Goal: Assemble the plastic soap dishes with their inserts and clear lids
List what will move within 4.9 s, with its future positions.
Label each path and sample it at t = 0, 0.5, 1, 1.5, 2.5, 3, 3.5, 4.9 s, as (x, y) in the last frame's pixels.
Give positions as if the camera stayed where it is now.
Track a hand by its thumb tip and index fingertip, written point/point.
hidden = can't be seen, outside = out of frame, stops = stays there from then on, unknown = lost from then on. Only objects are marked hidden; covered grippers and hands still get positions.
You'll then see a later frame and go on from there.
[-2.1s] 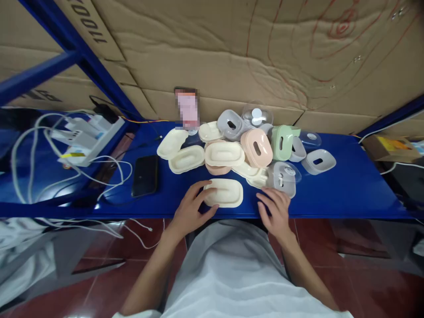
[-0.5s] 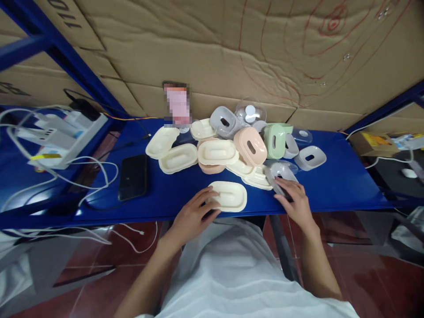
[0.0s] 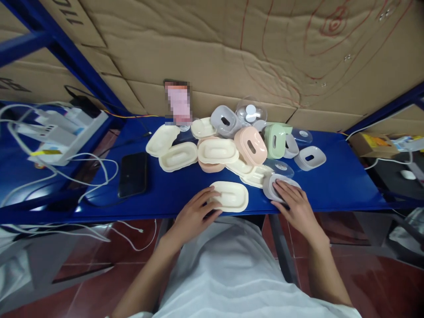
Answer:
cream soap dish base: (229, 196) (222, 205) (229, 211) (232, 211) hidden hidden hidden hidden
gray slotted insert: (281, 187) (231, 192) (227, 197) (229, 196) (224, 197) (289, 185) (333, 171) (334, 172)
clear plastic lid: (280, 167) (280, 167) (277, 176) (262, 185) (224, 198) (292, 186) (334, 168) (335, 169)
cream soap dish base: (256, 176) (256, 176) (256, 176) (256, 176) (256, 176) (256, 176) (256, 176) (237, 208)
green slotted insert: (275, 141) (275, 141) (275, 141) (275, 141) (275, 141) (275, 141) (275, 141) (234, 199)
left hand: (219, 210)/(221, 209) (217, 210)/(221, 191) (217, 211)/(218, 201) (220, 210)/(221, 192) (221, 211)/(218, 187) (223, 212)/(227, 191) (224, 207)/(228, 200) (226, 213)/(230, 204)
right hand: (274, 202)/(273, 183) (224, 212)/(219, 198) (256, 200)/(256, 182) (263, 196)/(267, 180) (234, 212)/(231, 200) (282, 202)/(304, 188) (313, 170)/(335, 162) (253, 213)/(248, 208)

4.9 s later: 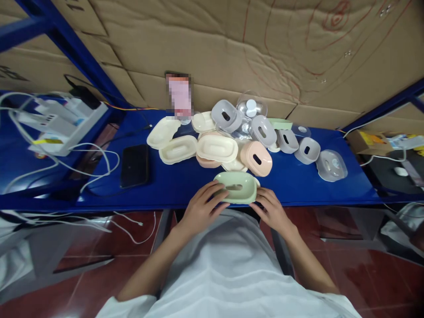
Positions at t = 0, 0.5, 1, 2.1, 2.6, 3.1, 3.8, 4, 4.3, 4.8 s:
cream soap dish base: (237, 198) (246, 197) (246, 196) (228, 201) hidden hidden hidden hidden hidden hidden
green slotted insert: (236, 186) (244, 183) (247, 185) (226, 187) (225, 186) (226, 186) (360, 170) (353, 166) (347, 161) (347, 161)
clear plastic lid: hidden hidden hidden (242, 150) (230, 184) (228, 184) (361, 167) (354, 164) (350, 159) (350, 159)
pink slotted insert: (209, 162) (209, 162) (209, 162) (209, 162) (209, 162) (209, 162) (209, 162) (209, 162) (209, 162) (222, 158)
cream soap dish base: (217, 148) (217, 148) (217, 148) (217, 148) (217, 148) (217, 148) (178, 186) (192, 189) (206, 189) (187, 176)
left hand: (226, 204)/(230, 195) (232, 197)/(237, 189) (236, 202)/(240, 192) (218, 200)/(222, 191) (218, 199)/(221, 181) (218, 199)/(218, 182) (186, 210)/(190, 198) (191, 212)/(199, 203) (200, 208)/(209, 201) (185, 193)/(189, 187)
right hand: (252, 205)/(248, 200) (264, 196)/(264, 176) (255, 201)/(255, 183) (254, 156)/(250, 144) (238, 200)/(240, 175) (231, 205)/(225, 186) (350, 167)/(373, 169) (348, 161)/(354, 164) (359, 157)/(363, 151) (226, 177)/(223, 163)

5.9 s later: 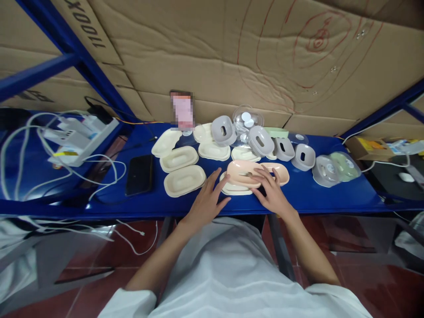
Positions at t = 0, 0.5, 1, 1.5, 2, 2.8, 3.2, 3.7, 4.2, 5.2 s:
cream soap dish base: (237, 188) (239, 190) (234, 191) (230, 196) (230, 198) hidden hidden hidden hidden hidden
pink slotted insert: (245, 173) (240, 177) (231, 181) (222, 185) (220, 187) (221, 191) (228, 190) (352, 201) (346, 181) (346, 183)
clear plastic lid: hidden hidden hidden (241, 135) (223, 181) (224, 187) (231, 186) (354, 198) (347, 178) (347, 180)
cream soap dish base: (185, 180) (185, 180) (185, 180) (185, 180) (185, 180) (185, 180) (185, 180) (187, 183) (208, 189) (223, 202)
pink slotted insert: (277, 174) (277, 174) (277, 174) (277, 174) (277, 174) (277, 174) (277, 174) (277, 174) (277, 174) (220, 192)
left hand: (227, 196)/(230, 175) (229, 195)/(234, 179) (224, 194)/(228, 190) (218, 197)/(221, 194) (221, 198)/(214, 174) (219, 199)/(215, 181) (217, 199)/(214, 181) (187, 208)/(188, 199) (201, 205)/(207, 198) (215, 204)/(219, 195)
right hand: (253, 189)/(250, 178) (250, 190)/(245, 178) (246, 194)/(238, 185) (240, 146)/(240, 128) (239, 198)/(232, 180) (237, 204)/(230, 188) (242, 204)/(239, 186) (344, 211)/(367, 199) (344, 184)/(357, 171) (238, 196)/(227, 187)

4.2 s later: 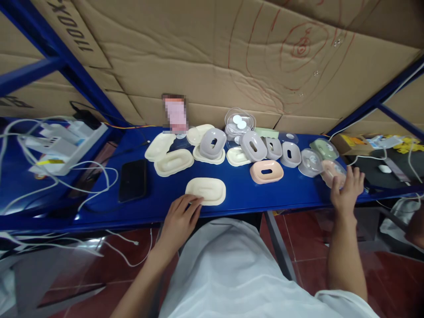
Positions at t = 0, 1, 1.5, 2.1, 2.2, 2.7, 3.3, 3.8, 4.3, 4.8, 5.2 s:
cream soap dish base: (205, 191) (221, 203) (223, 202) hidden hidden hidden hidden hidden hidden hidden hidden
pink slotted insert: (266, 171) (218, 191) (217, 189) (215, 191) (214, 192) (245, 193) (308, 136) (307, 138) (305, 141) stops
clear plastic lid: hidden (238, 137) (238, 138) (216, 187) (216, 188) (247, 191) (309, 134) (308, 135) stops
cream soap dish base: (238, 156) (238, 156) (238, 156) (238, 156) (238, 156) (238, 156) (238, 156) (238, 156) (238, 156) (237, 178) (229, 186)
gray slotted insert: (254, 147) (254, 147) (254, 147) (254, 147) (254, 147) (254, 147) (254, 147) (254, 147) (228, 190) (217, 178) (229, 176)
left hand: (199, 206)/(204, 199) (213, 205)/(217, 195) (213, 204)/(217, 192) (213, 203)/(205, 180) (213, 203)/(206, 180) (213, 206)/(208, 183) (211, 202)/(214, 192) (211, 201)/(214, 193) (218, 208)/(221, 193) (212, 195)/(213, 186) (223, 190)/(224, 181)
right hand: (332, 178)/(343, 166) (235, 195)/(225, 187) (239, 151)/(239, 133) (219, 207)/(210, 188) (218, 208)/(209, 188) (248, 208)/(249, 187) (301, 135)/(312, 131) (290, 139)/(295, 134) (244, 193)/(234, 185) (248, 185)/(244, 168) (240, 188)/(235, 177)

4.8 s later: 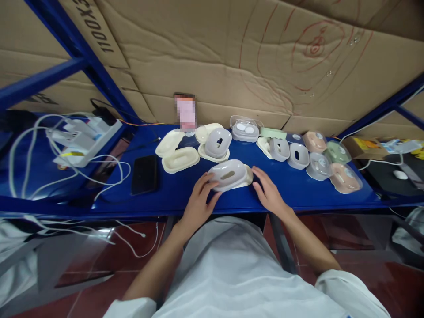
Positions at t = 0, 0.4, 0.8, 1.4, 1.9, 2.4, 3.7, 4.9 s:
cream soap dish base: (244, 177) (235, 185) (228, 192) (215, 201) (217, 201) (214, 200) hidden hidden
gray slotted insert: (227, 175) (236, 174) (225, 182) (211, 190) (211, 191) (209, 190) (329, 140) (323, 140)
clear plastic lid: (189, 136) (189, 136) (189, 136) (189, 136) (190, 135) (208, 175) (330, 136) (325, 136)
cream soap dish base: (213, 155) (213, 155) (213, 155) (213, 155) (213, 155) (213, 155) (213, 155) (213, 186)
gray slotted insert: (218, 142) (218, 142) (218, 142) (223, 148) (222, 153) (222, 153) (222, 153) (228, 170)
left hand: (219, 192)/(220, 184) (229, 188)/(230, 180) (217, 197)/(220, 191) (206, 205)/(204, 200) (206, 206)/(204, 200) (207, 203)/(192, 180) (204, 201)/(205, 190) (214, 196)/(212, 177)
right hand: (254, 185)/(251, 168) (246, 188)/(241, 176) (245, 176)/(235, 170) (225, 168)/(225, 167) (199, 147)/(189, 127) (219, 185)/(213, 168) (322, 140)/(337, 135) (234, 180)/(228, 177)

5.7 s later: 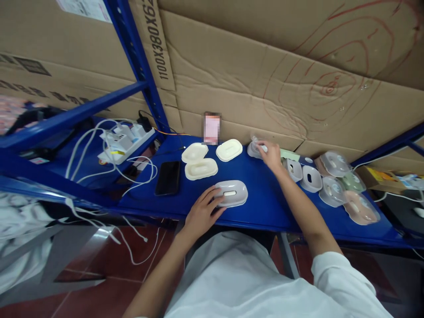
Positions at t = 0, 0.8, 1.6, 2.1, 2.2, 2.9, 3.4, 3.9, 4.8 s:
gray slotted insert: (230, 193) (232, 193) (232, 201) (327, 182) (344, 187) stops
clear plastic lid: (258, 146) (266, 186) (232, 198) (329, 180) (346, 185) (349, 183) stops
cream soap dish base: (201, 169) (201, 169) (201, 169) (201, 169) (201, 169) (202, 168) (244, 206) (243, 211) (235, 207)
gray slotted insert: (294, 170) (294, 170) (294, 170) (294, 170) (294, 170) (293, 169) (245, 189) (248, 201) (237, 194)
clear plastic lid: hidden (263, 148) (263, 148) (263, 148) (263, 148) (263, 148) (263, 148) (263, 148) (250, 173)
left hand: (223, 206)/(226, 199) (222, 206)/(224, 198) (222, 211)/(221, 190) (222, 206)/(223, 195) (222, 206)/(224, 196) (217, 191)/(216, 177) (232, 207)/(239, 193) (236, 213)/(242, 203) (231, 206)/(232, 191)
right hand: (256, 143)/(255, 144) (262, 199)/(264, 182) (236, 217)/(227, 203) (317, 193)/(330, 180) (330, 190)/(346, 183) (284, 175)/(289, 169) (257, 205)/(248, 196) (250, 223)/(245, 209) (262, 167)/(256, 161)

